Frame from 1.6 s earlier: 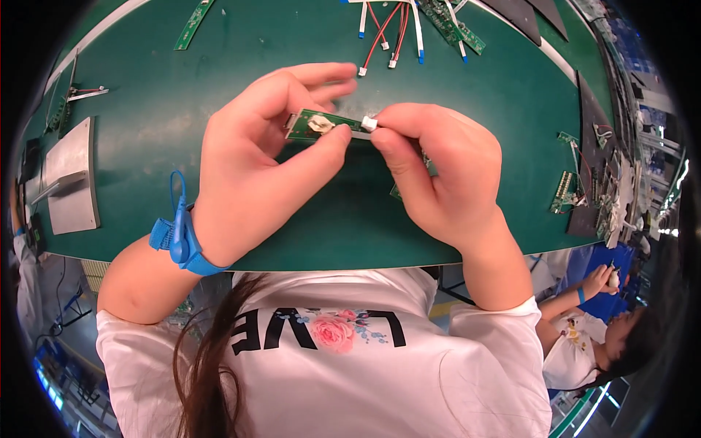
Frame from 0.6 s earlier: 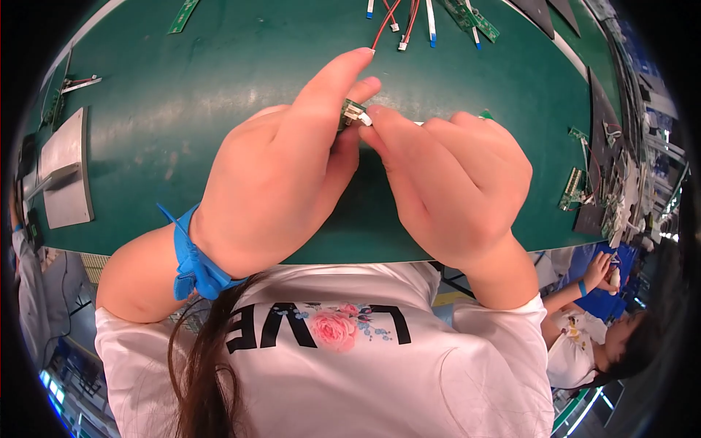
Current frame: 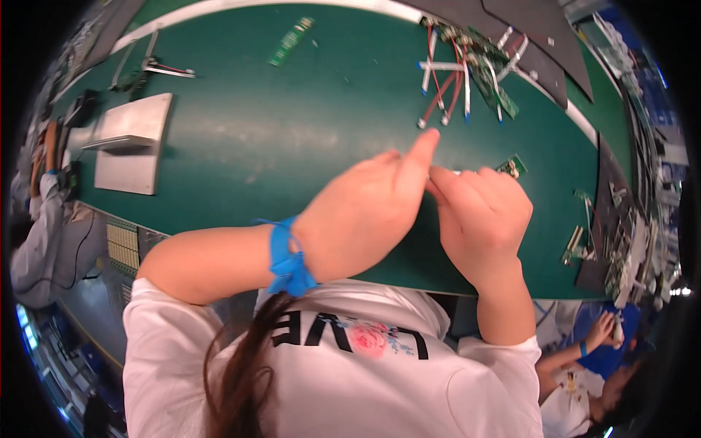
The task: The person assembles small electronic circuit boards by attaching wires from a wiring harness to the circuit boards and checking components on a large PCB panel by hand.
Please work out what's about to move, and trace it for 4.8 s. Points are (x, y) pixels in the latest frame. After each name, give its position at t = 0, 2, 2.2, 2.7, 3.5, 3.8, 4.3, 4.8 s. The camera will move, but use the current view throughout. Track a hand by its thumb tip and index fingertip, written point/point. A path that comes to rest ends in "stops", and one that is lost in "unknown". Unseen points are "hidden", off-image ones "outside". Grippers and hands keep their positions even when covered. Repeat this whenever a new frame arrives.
green circuit board with wire harness: (508, 169) (572, 240) stops
narrow green circuit board: (291, 41) (414, 239) (415, 219) (420, 169) (416, 161) (416, 209) (404, 218) (412, 156)
green circuit board with wire harness: (482, 71) (482, 71) (482, 71) (503, 80) (452, 192) (453, 191) (452, 188) (450, 185)
green board with white ribbon and red wire: (505, 102) (505, 102) (505, 102) (498, 109) (489, 127) stops
left hand: (399, 185)/(434, 131) (395, 255)/(407, 245) (403, 241)/(405, 228) (417, 186)/(423, 191) (434, 203)/(427, 213) (422, 220)/(414, 228) (401, 226)/(392, 232) (396, 168)/(414, 146)
right hand: (441, 197)/(440, 186) (431, 248)/(431, 255) (432, 226)/(433, 230) (521, 75)/(526, 87) (476, 174)/(452, 155) (489, 196)/(494, 180) (416, 216)/(424, 210) (447, 180)/(450, 178)

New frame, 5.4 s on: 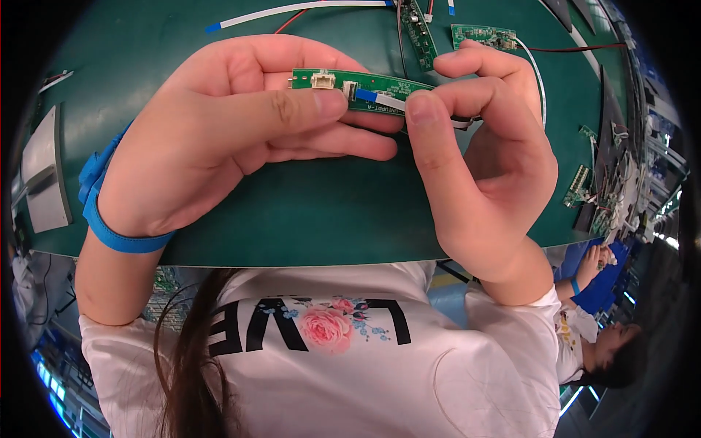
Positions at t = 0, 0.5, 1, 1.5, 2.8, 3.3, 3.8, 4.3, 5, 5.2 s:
narrow green circuit board: (365, 91) (365, 93) (360, 94) (341, 98) (310, 31) (377, 175) (399, 186) (282, 14) (311, 7) (321, 18)
green circuit board with wire harness: (466, 123) (466, 124) (455, 115) (439, 120) (358, 138) (414, 162) (411, 179) (394, 130) (442, 101) (430, 116)
left hand: (329, 85)/(367, 77) (333, 94)/(363, 79) (331, 106)/(364, 82) (328, 113)/(334, 97) (309, 39)/(288, 14) (360, 182)/(426, 214) (379, 197)/(461, 236) (317, 51)/outside (323, 42)/outside (320, 58)/outside
right hand: (413, 110)/(423, 110) (409, 116)/(418, 105) (404, 113)/(406, 99) (390, 115)/(401, 99) (390, 57)/(403, 63) (333, 15)/(374, 60) outside/(359, 9) outside (409, 59)/(430, 51) (397, 47)/(417, 36)

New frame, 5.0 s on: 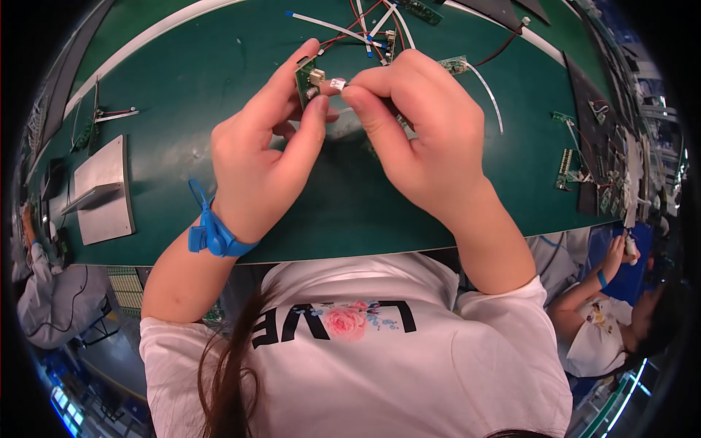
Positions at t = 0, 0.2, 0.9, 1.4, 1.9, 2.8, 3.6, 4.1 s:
narrow green circuit board: (308, 84) (314, 89) (329, 98) (330, 98) (448, 106) (527, 120) stops
green circuit board with wire harness: (401, 123) (397, 133) (377, 152) (430, 162) (469, 172) (546, 180) stops
left hand: (316, 103)/(317, 46) (316, 111)/(326, 53) (322, 121)/(339, 64) (319, 127)/(323, 65) (289, 235)/(240, 115) unknown
right hand: (351, 102)/(359, 95) (349, 97)/(353, 90) (352, 110)/(358, 100) (354, 111)/(348, 102) (487, 94)/(490, 99) unknown

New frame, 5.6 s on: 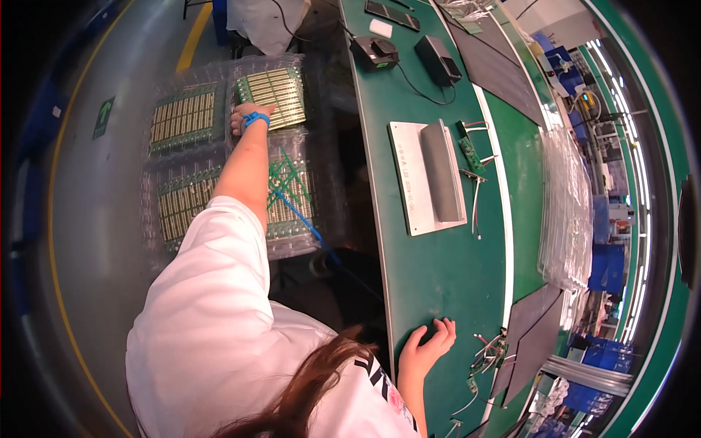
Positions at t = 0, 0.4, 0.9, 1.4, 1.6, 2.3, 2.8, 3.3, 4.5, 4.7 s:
large green PCB panel: (272, 99) (274, 93) (220, 96) (310, 183) (450, 302) (477, 383) (498, 361) (495, 363) (468, 326) (486, 320)
metal jig with upright blade: (430, 175) (430, 175) (430, 175) (431, 272) (436, 330) (425, 354) stops
left hand: (271, 106)/(236, 111) (268, 84)/(259, 92) (181, 105)/(194, 97) (231, 150)/(253, 140) (390, 253)/(411, 218) (506, 375)/(515, 358) (517, 338)/(515, 335) (512, 353)/(521, 355) (474, 285)/(469, 289) (486, 272)/(482, 277)
right hand: (424, 329)/(437, 321) (422, 324)/(438, 316) (441, 199)/(452, 195) (448, 307)/(454, 298) (444, 351)/(448, 342) (495, 396)/(497, 378) (503, 383)/(509, 374) (501, 385)/(508, 376) (444, 386)/(452, 378) (451, 394)/(457, 385)

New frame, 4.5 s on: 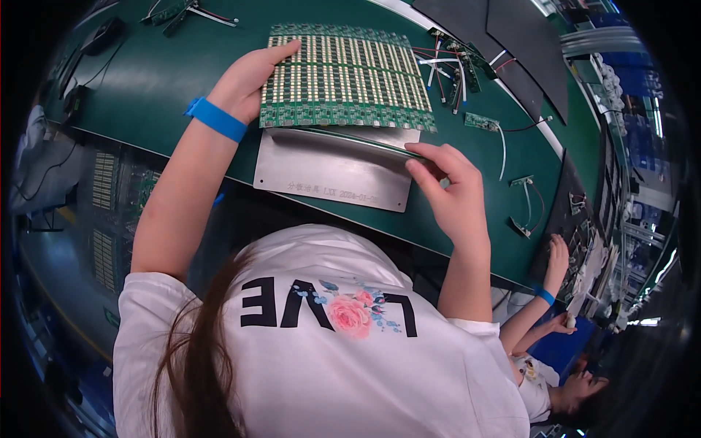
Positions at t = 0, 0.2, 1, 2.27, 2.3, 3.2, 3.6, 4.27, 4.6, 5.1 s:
large green PCB panel: (343, 77) (325, 51) (385, 66) (392, 49) (392, 53) (389, 71) (394, 70) (372, 79) (355, 96) (357, 83)
thin green PCB edge strip: (367, 142) (364, 142) (559, 140) (526, 119) (522, 122) (520, 171) (518, 163) (503, 146) (496, 139) (488, 128)
left hand: (296, 43)/(309, 51) (257, 28)/(275, 32) (324, 103)/(331, 60) outside outside (308, 21)/(329, 13) (310, 30)/(329, 17) (328, 24)/(332, 29) (318, 50)/(322, 62) (302, 50)/(315, 58)
right hand: (413, 167)/(414, 146) (430, 170)/(422, 150) (487, 126)/(467, 126) (440, 121)/(440, 114) (441, 123)/(440, 116) (438, 145)/(438, 139) (441, 146)/(442, 138) (446, 102)/(426, 130) (422, 164)/(419, 168) (422, 145)/(411, 151)

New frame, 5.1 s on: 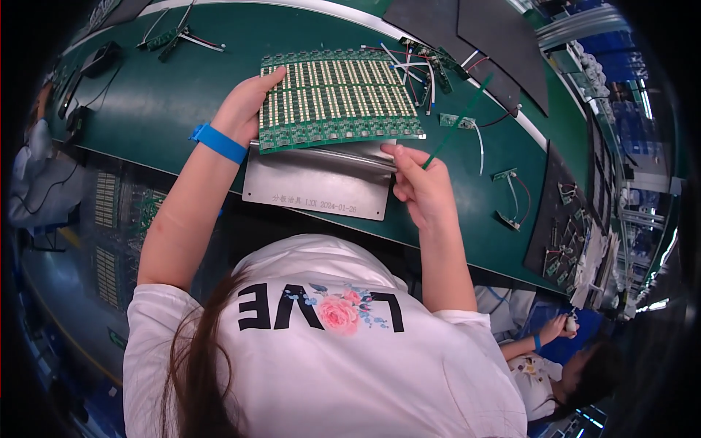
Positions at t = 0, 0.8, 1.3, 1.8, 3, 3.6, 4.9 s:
large green PCB panel: (337, 96) (170, 80) (81, 242) (112, 237) (363, 148) (363, 148) (387, 160)
metal jig with upright blade: (319, 175) (319, 175) (288, 155) (147, 113) (152, 106) stops
thin green PCB edge strip: (457, 123) (498, 114) (322, 197) (138, 109) (372, 231) (179, 260) hidden
thin green PCB edge strip: (348, 155) (414, 174) (337, 159) (217, 74) (335, 134) (127, 246) hidden
left hand: (283, 69)/(296, 76) (113, 116)/(138, 92) (84, 283)/(81, 262) (94, 289)/(97, 259) (367, 167)/(381, 162) (121, 251)/(126, 243) (318, 179)/(327, 165)
right hand: (395, 145)/(388, 153) (436, 128)/(431, 140) (327, 156)/(355, 148) (155, 102)/(179, 92) (357, 191)/(344, 190) (281, 199)/(275, 188) (428, 202)/(432, 193)

